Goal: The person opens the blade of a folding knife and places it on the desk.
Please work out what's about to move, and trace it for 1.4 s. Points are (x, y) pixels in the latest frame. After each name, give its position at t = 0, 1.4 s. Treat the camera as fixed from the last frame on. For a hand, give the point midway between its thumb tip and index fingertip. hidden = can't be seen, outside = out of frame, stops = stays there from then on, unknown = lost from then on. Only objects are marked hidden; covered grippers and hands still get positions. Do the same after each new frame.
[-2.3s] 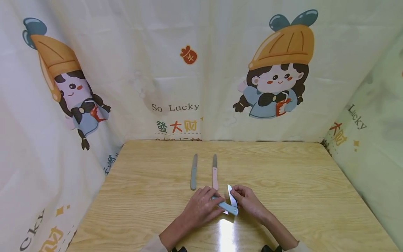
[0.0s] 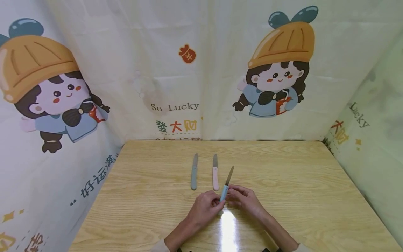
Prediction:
light blue folding knife: (226, 188) (234, 173)
right hand: (229, 190) (235, 172)

